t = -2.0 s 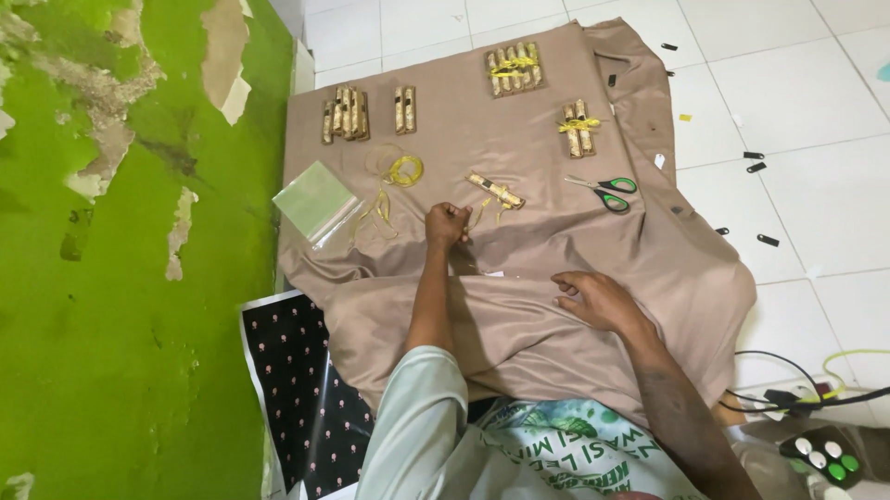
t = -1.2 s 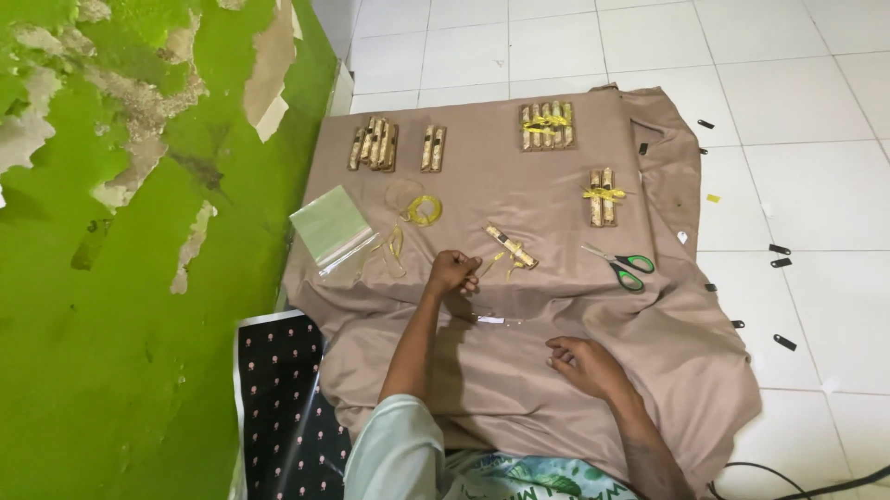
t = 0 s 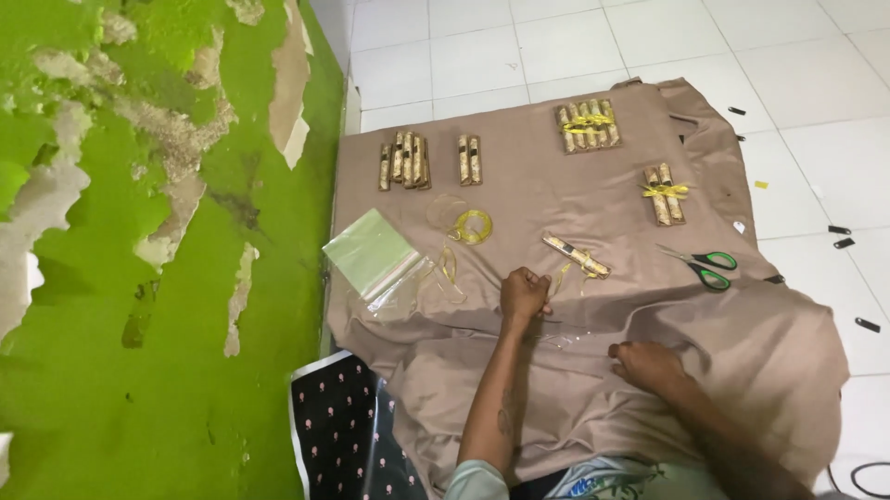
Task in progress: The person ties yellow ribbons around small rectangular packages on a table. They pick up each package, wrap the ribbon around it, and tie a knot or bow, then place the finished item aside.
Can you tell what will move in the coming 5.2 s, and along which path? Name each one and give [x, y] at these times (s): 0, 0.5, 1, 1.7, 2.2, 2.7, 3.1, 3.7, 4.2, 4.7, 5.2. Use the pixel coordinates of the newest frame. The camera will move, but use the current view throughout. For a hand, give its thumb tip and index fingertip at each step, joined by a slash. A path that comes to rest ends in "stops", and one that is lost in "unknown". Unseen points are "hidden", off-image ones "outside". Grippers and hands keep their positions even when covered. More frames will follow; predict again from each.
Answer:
clear plastic wrapper: hidden hidden hidden hidden hidden [633, 232] [616, 254] [594, 283] stops
left hand: [549, 277]/[540, 286] [554, 271]/[546, 282] [558, 273]/[552, 283] [552, 244]/[551, 234] [559, 248]/[556, 242] [573, 258]/[562, 247] [571, 265]/[567, 251] [580, 266]/[565, 261] [578, 262]/[571, 255] stops
right hand: [612, 372]/[611, 361] [610, 381]/[601, 370] [613, 366]/[603, 356] [599, 275]/[601, 259] [598, 270]/[604, 258] [677, 221]/[679, 236] [596, 254]/[598, 248] [584, 259]/[582, 253] [583, 258]/[582, 254] [579, 260]/[580, 255] [584, 253]/[581, 246]

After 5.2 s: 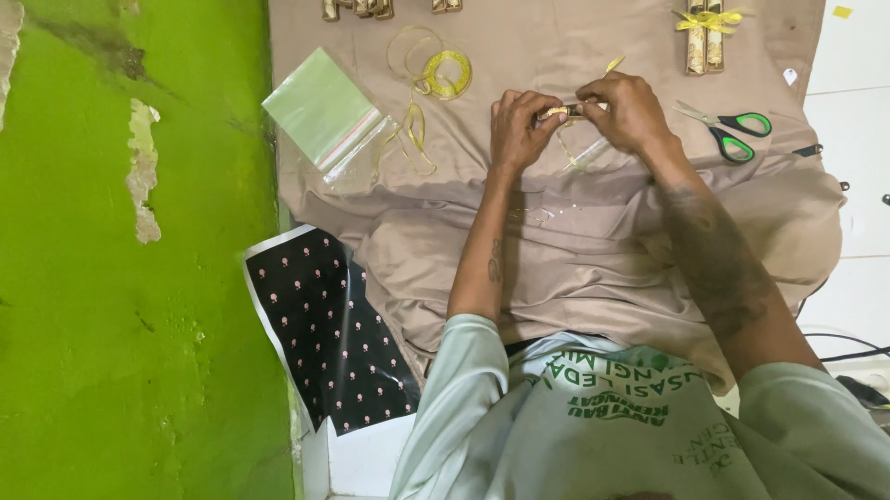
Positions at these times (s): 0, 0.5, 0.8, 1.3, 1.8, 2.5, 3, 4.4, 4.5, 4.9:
gold stick package with black band: [574, 110] [575, 109] [575, 108] [576, 103] [572, 105] [592, 105] [582, 105] [589, 104] [589, 101] [572, 103]
clear plastic wrapper: [587, 146] [590, 143] [586, 149] [586, 148] [588, 148] [636, 113] [604, 106] [662, 71] [635, 72] [572, 96]
left hand: [567, 114]/[563, 108] [568, 113]/[563, 108] [558, 119]/[545, 101] [553, 110]/[545, 87] [547, 116]/[566, 97] [544, 117]/[562, 105] [557, 116]/[562, 100] [553, 113]/[566, 97] [553, 114]/[566, 95] [553, 116]/[554, 82]
right hand: [577, 105]/[576, 94] [577, 116]/[582, 101] [576, 117]/[575, 103] [578, 114]/[575, 101] [579, 114]/[573, 102] [648, 116]/[656, 102] [609, 110]/[609, 101] [680, 91]/[685, 64] [652, 87]/[659, 70] [587, 103]/[587, 89]

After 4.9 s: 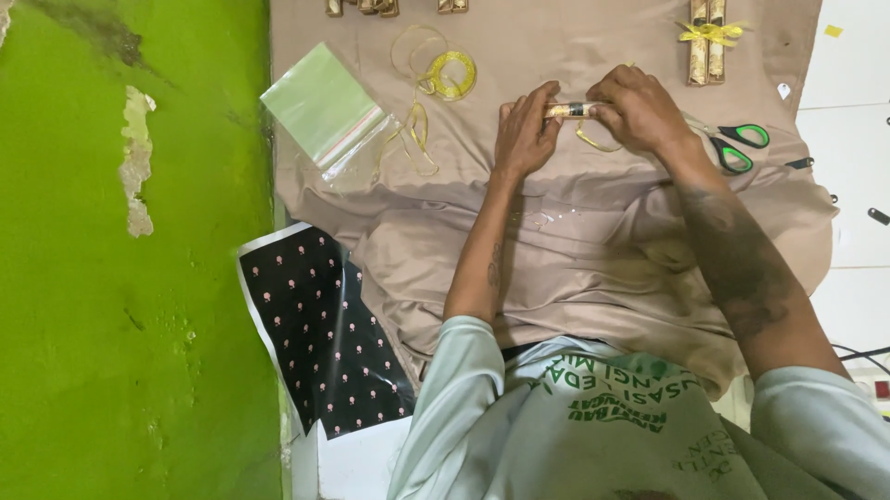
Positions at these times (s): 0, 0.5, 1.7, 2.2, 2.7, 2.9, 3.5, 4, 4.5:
clear plastic wrapper: [577, 103] [575, 109] [573, 111] [574, 111] [581, 110] [589, 107] [599, 109] stops
left hand: [558, 121]/[560, 88] [560, 120]/[558, 92] [562, 121]/[559, 112] [567, 116]/[569, 109] [572, 120]/[576, 111] stops
right hand: [592, 110]/[592, 96] [580, 118]/[578, 100] [578, 121]/[577, 104] [580, 118]/[579, 104] [583, 118]/[583, 106] [607, 112]/[606, 102] [631, 100]/[627, 95] [616, 104]/[616, 101] [615, 119]/[616, 109]

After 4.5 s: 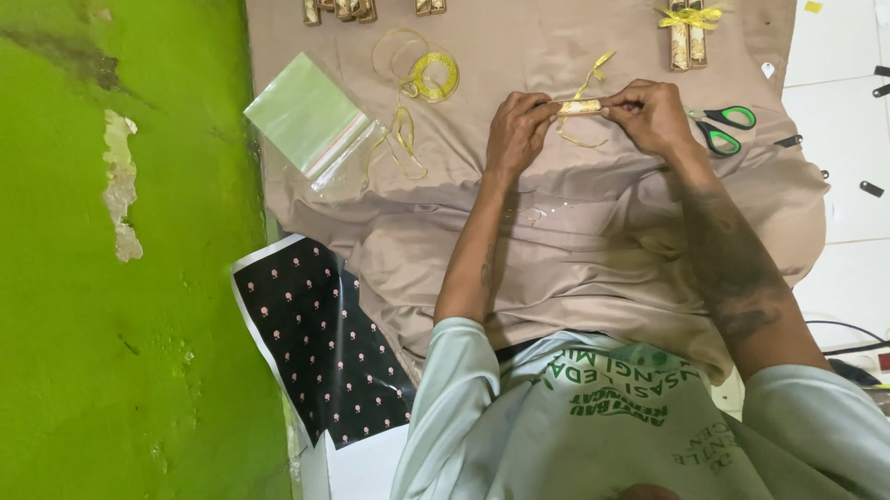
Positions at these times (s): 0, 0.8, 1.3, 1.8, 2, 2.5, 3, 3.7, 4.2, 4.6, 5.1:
gold stick package with black band: [576, 107] [574, 105] [570, 109] [566, 110] [568, 110] [563, 112] [572, 104] [567, 110] [557, 113] stops
short yellow ribbon piece: [587, 82] [587, 82] [587, 82] [587, 82] [587, 82] [587, 82] [587, 82] [615, 110] [621, 114] [614, 121] [613, 122]
clear plastic wrapper: [578, 104] [576, 103] [570, 108] [566, 107] [567, 107] [561, 109] [565, 98] [557, 101] [547, 101] stops
left hand: [554, 114]/[560, 104] [553, 113]/[559, 107] [553, 114]/[559, 107] [553, 116]/[559, 108] [555, 116]/[560, 106] [552, 121]/[546, 96] [547, 120]/[545, 112] [566, 129]/[572, 117] [554, 116]/[552, 113] [533, 117]/[520, 111] [547, 130]/[543, 126]
right hand: [599, 110]/[599, 100] [592, 110]/[596, 94] [576, 117]/[577, 106] [571, 117]/[574, 111] [564, 119]/[566, 107] [569, 122]/[568, 111] [582, 118]/[580, 110] [574, 127]/[571, 122] [563, 141]/[560, 133] [556, 144]/[556, 136] [557, 150]/[556, 139]

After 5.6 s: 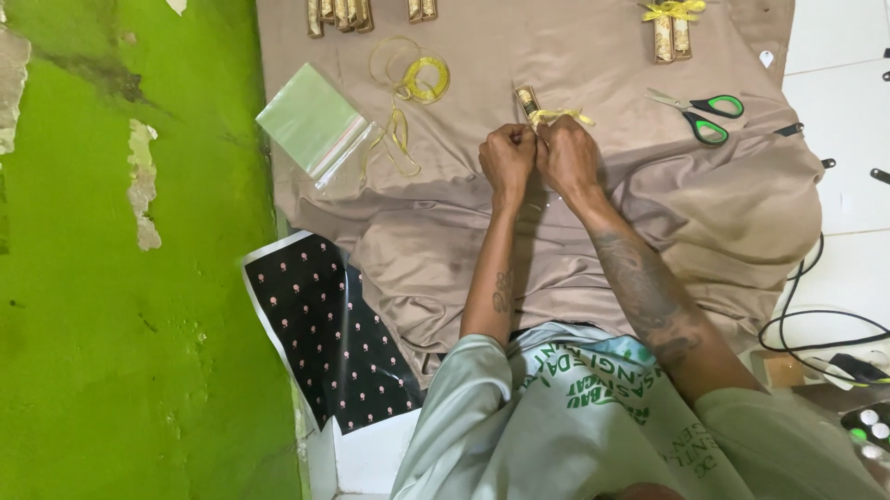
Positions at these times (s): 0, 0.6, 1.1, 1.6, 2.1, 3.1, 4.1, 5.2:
short yellow ribbon piece: [552, 115] [549, 110] [558, 111] [553, 111] [559, 112] [546, 106] [515, 122] [540, 130]
right hand: [539, 141]/[535, 133] [539, 145]/[533, 134] [544, 146]/[530, 137] [580, 118]/[577, 95] [583, 111]/[583, 115] [584, 92]/[588, 93] [529, 94]/[537, 62] [556, 145]/[559, 116]

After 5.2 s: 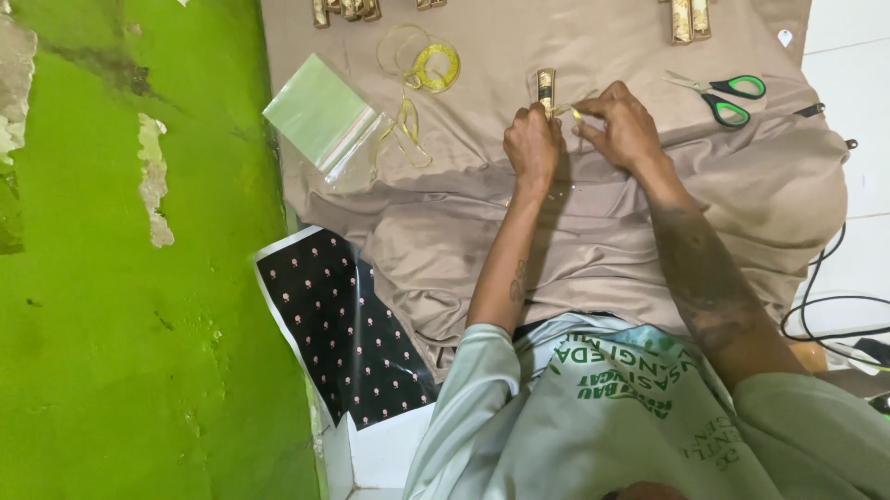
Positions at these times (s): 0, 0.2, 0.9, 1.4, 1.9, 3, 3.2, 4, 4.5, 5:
short yellow ribbon piece: [569, 114] [571, 119] [569, 112] [570, 107] [566, 101] [545, 98] [542, 106] [556, 107] [555, 103] [553, 100]
right hand: [574, 133]/[576, 103] [582, 126]/[590, 124] [604, 111]/[602, 107] [594, 114]/[578, 80] [562, 103]/[573, 87] [552, 91]/[550, 87] [549, 108]/[545, 91] [546, 83]/[560, 76] [551, 73]/[553, 68] [539, 78]/[547, 73]

